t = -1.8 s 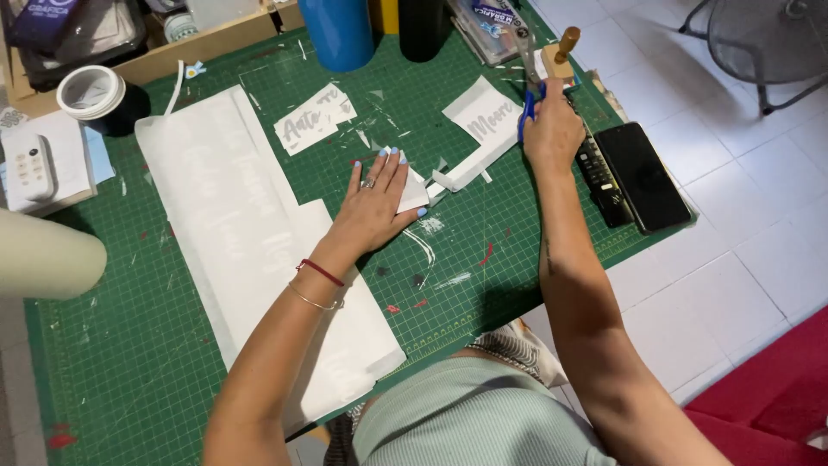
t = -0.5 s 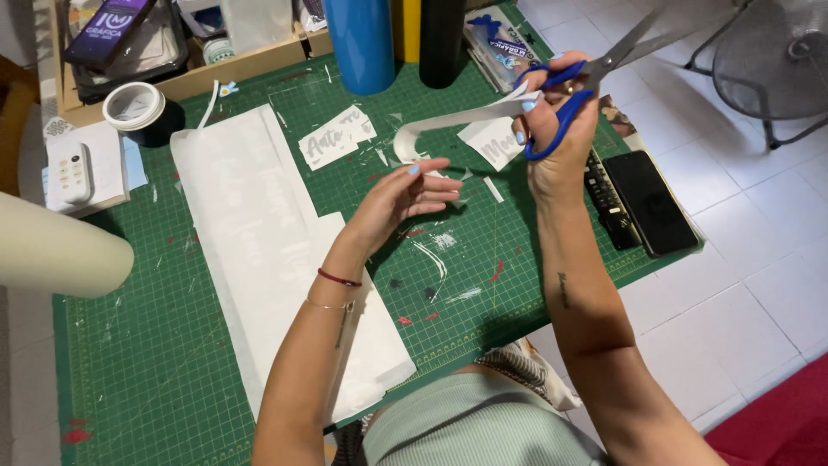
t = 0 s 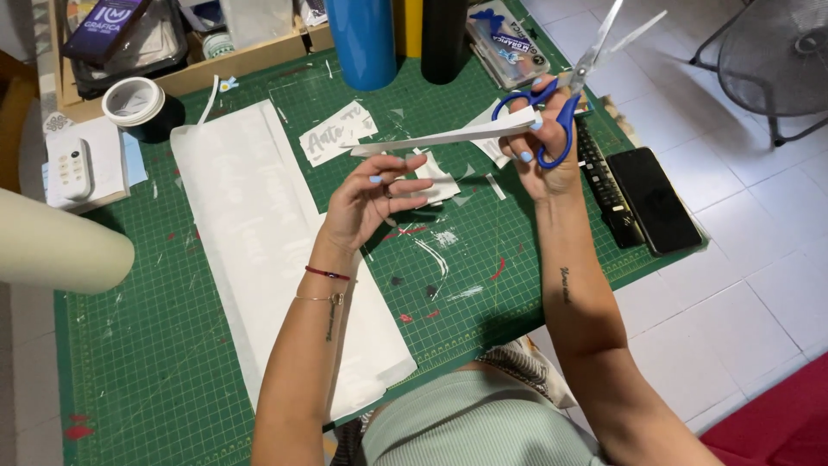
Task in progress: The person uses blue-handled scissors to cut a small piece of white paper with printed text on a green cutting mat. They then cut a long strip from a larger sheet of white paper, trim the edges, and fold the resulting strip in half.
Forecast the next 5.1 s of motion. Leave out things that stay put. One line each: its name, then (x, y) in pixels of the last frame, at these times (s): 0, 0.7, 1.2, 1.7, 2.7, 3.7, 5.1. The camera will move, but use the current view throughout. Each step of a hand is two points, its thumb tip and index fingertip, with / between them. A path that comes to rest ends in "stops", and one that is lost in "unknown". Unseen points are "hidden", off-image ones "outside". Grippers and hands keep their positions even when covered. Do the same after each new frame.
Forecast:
blue-handled scissors: (574, 82) (576, 85) (531, 92) (519, 96) (525, 106) (510, 123) (459, 156)
small white paper lettered Moore: (490, 137) (490, 137) (490, 137) (490, 137) (490, 137) (454, 150) (398, 201)
long white paper strip: (448, 136) (457, 154) (476, 208) (440, 207) (426, 198) (420, 220) (420, 220)
left hand: (384, 181)/(404, 166) (351, 144)/(396, 168) (445, 201)/(463, 178) (449, 202)/(449, 165) (429, 190)/(414, 141) (441, 185)/(416, 131) (418, 176)/(416, 163)
right hand: (534, 121)/(536, 89) (548, 121)/(548, 86) (502, 136)/(498, 103) (490, 138)/(486, 106) (516, 138)/(536, 120) (493, 132)/(497, 110) (433, 177)/(440, 153)

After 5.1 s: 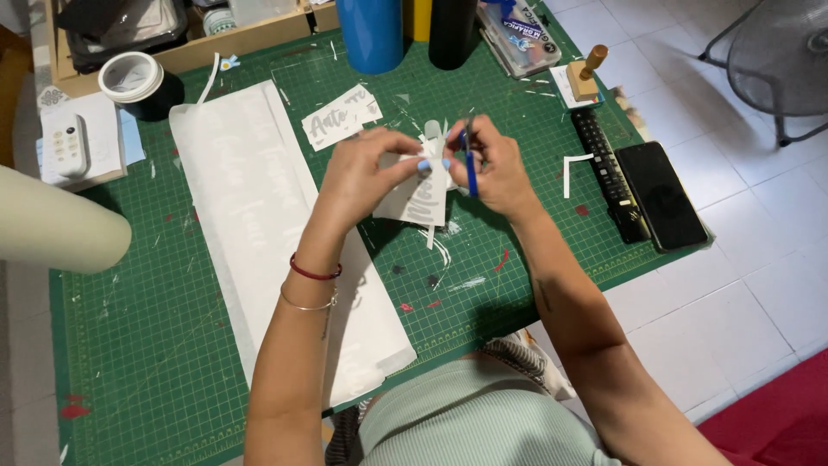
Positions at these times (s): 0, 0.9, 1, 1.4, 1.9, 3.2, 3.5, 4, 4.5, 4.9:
blue-handled scissors: (468, 145) (504, 107) (483, 113) (417, 169) (419, 162) (417, 158) (424, 153) (433, 149) (438, 146) (470, 119)
small white paper lettered Moore: (414, 188) (413, 148) (381, 126) (337, 100) (341, 102) (337, 103) (364, 116) (377, 124) (387, 124) (381, 139)
left hand: (426, 164)/(424, 151) (412, 151)/(408, 137) (384, 129)/(379, 118) (339, 102)/(330, 93) (344, 106)/(337, 92) (341, 105)/(335, 90) (373, 117)/(365, 103) (387, 126)/(382, 112) (393, 128)/(390, 117) (388, 140)/(374, 108)
right hand: (441, 166)/(449, 141) (457, 136)/(473, 111) (439, 154)/(449, 123) (409, 206)/(413, 188) (406, 201)/(409, 191) (408, 195)/(417, 191) (408, 190)/(414, 185) (409, 181)/(421, 181) (414, 173)/(427, 181) (455, 136)/(444, 145)

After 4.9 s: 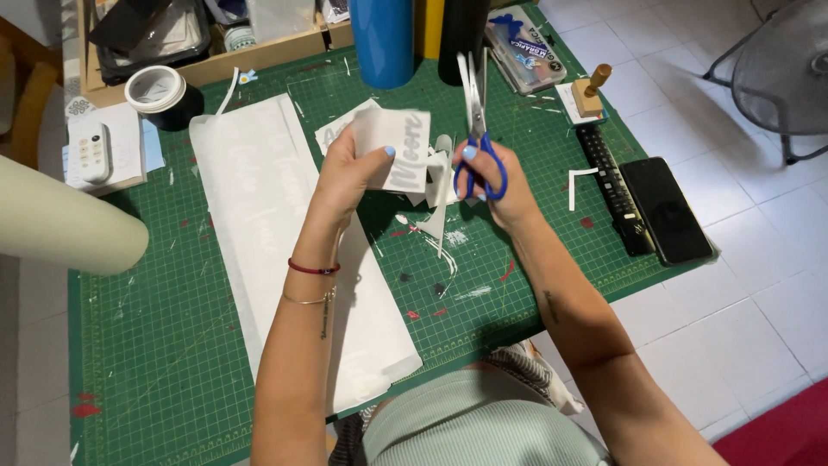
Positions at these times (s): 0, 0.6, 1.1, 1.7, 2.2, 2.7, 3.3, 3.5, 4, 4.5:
blue-handled scissors: (477, 132) (485, 129) (503, 122) (420, 188) (424, 179) (420, 177) (419, 177) (425, 171) (437, 167) (474, 189)
small white paper lettered Moore: (392, 150) (430, 154) (427, 121) (375, 103) (389, 109) (384, 107) (384, 106) (400, 120) (406, 134) (444, 161)
left hand: (399, 151)/(386, 121) (414, 157)/(378, 106) (420, 152)/(424, 149) (361, 132)/(351, 111) (371, 136)/(364, 112) (367, 134)/(361, 110) (368, 136)/(360, 111) (385, 146)/(378, 117) (401, 154)/(394, 123) (442, 179)/(436, 145)
right hand: (463, 148)/(452, 157) (460, 155)/(461, 153) (473, 137)/(475, 141) (411, 231)/(419, 209) (411, 216)/(417, 204) (406, 211)/(415, 206) (407, 211)/(418, 209) (410, 204)/(418, 201) (412, 198)/(423, 198) (447, 210)/(457, 215)

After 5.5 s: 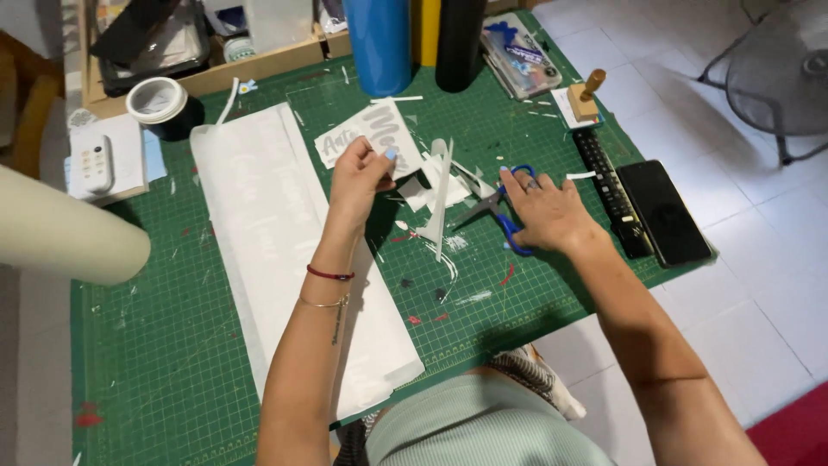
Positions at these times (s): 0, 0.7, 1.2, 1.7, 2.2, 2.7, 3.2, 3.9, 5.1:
small white paper lettered Moore: (388, 140) (422, 181) (398, 180) (417, 197) (396, 174) (443, 170) (448, 150) (426, 175) (319, 119)
left hand: (390, 156)/(387, 150) (416, 167)/(404, 154) (384, 142)/(384, 151) (418, 162)/(414, 171) (375, 132)/(377, 148) (415, 187)/(414, 196) (433, 184)/(428, 206) (406, 200)/(397, 209) (277, 108)/(295, 105)
right hand: (514, 238)/(505, 174) (423, 167)/(422, 169) (412, 179)/(414, 186) (410, 185)/(425, 198) (411, 181)/(412, 202) (452, 131)/(448, 140) (424, 166)/(409, 156) (415, 177)/(413, 147) (480, 118)/(472, 132)

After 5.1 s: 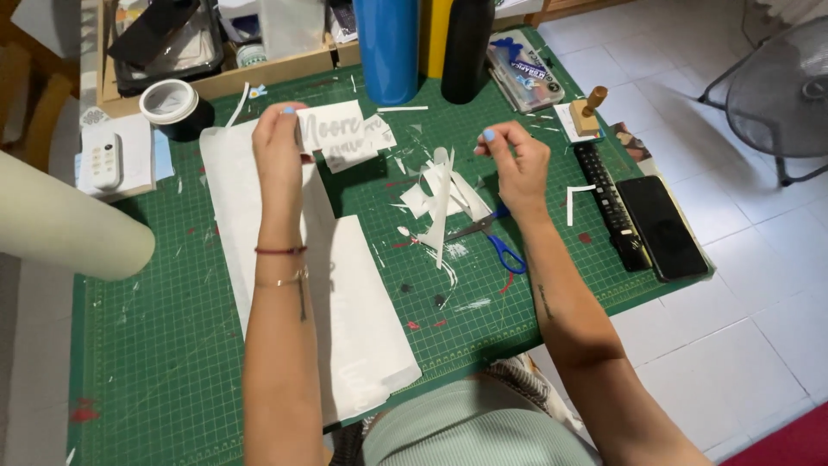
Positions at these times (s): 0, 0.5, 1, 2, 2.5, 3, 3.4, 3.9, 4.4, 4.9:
blue-handled scissors: (484, 225) (484, 225) (484, 225) (484, 225) (499, 228) (542, 252) stops
small white paper lettered Moore: (329, 126) (350, 141) stops
long white paper strip: (441, 207) (441, 207) (441, 207) (441, 207) (447, 202) (465, 203) (504, 187) (506, 168) (494, 160) (502, 166)
bunch of white paper scraps: (440, 194) (440, 194) (440, 194) (440, 194) (456, 190) (459, 201) (500, 192) (505, 178) (502, 163) (491, 171)
L-shaped white paper sliver: (571, 192) (571, 192) (571, 192) (571, 192) (571, 192) (571, 192) (571, 189) (524, 189) hidden hidden
thin straight white paper sliver: (402, 109) (402, 109) (402, 109) (402, 109) (440, 122) (448, 137) (480, 131) (476, 129) (475, 128) (504, 129)
left hand: (288, 114)/(306, 111) (330, 130)/(325, 128) (350, 153)/(340, 129) (427, 179)/(404, 135) (466, 204)/(455, 150) (475, 206)/(464, 160) (515, 189)/(506, 141) (508, 149)/(491, 119) (498, 138)/(497, 120) (459, 137)/(451, 110)
right hand: (486, 129)/(478, 142) (491, 126)/(483, 138) (433, 123)/(430, 114) (465, 140)/(456, 135) (504, 253)/(505, 225) (546, 264)/(544, 244) (556, 226)/(567, 200) (534, 175)/(538, 153) (505, 179)/(510, 159) (500, 192)/(498, 170)

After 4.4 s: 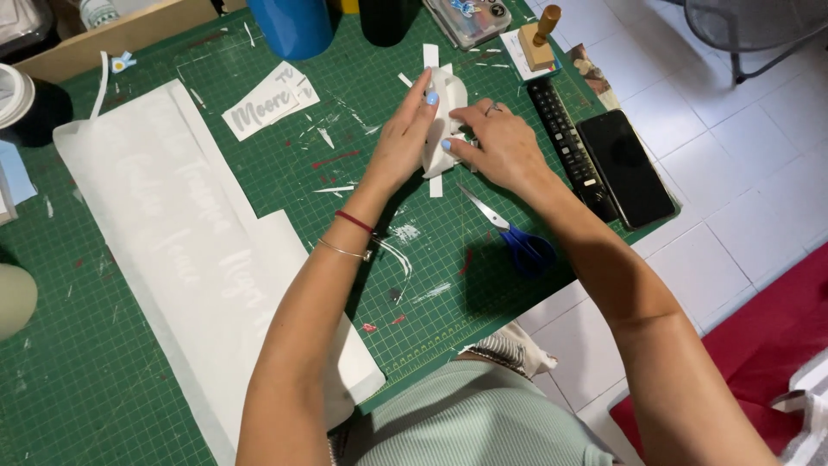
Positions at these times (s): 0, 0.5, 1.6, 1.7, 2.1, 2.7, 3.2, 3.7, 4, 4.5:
blue-handled scissors: (505, 228) (505, 228) (505, 228) (505, 228) (499, 226) (483, 235) (376, 333) (350, 370) (373, 354) (397, 305)
bunch of white paper scraps: (444, 123) (436, 130) (462, 119) stops
large white paper sheet: (211, 267) (211, 267) (211, 267) (211, 267) (211, 267) (213, 271) (212, 270) (231, 272) stops
short curved white paper strip: (102, 83) (102, 83) (102, 83) (102, 83) (102, 83) (102, 83) (102, 83) (102, 83) (102, 83) (107, 66)
thin straight white paper sliver: (406, 80) (446, 71) stops
left hand: (432, 97)/(430, 68) (386, 98)/(372, 62) (437, 144)/(414, 104) (420, 154)/(415, 111) (309, 260)/(314, 223) (313, 373)/(273, 320) (357, 408)/(319, 343) (126, 250)/(103, 230) (86, 165)/(57, 174) (127, 90)/(109, 89)
right hand: (450, 142)/(453, 115) (447, 156)/(443, 128) (493, 111)/(479, 86) (504, 100)/(491, 80) (494, 253)/(503, 221) (489, 249)/(493, 230) (377, 352)/(362, 319) (352, 391)/(339, 362) (378, 370)/(360, 345) (395, 309)/(387, 293)

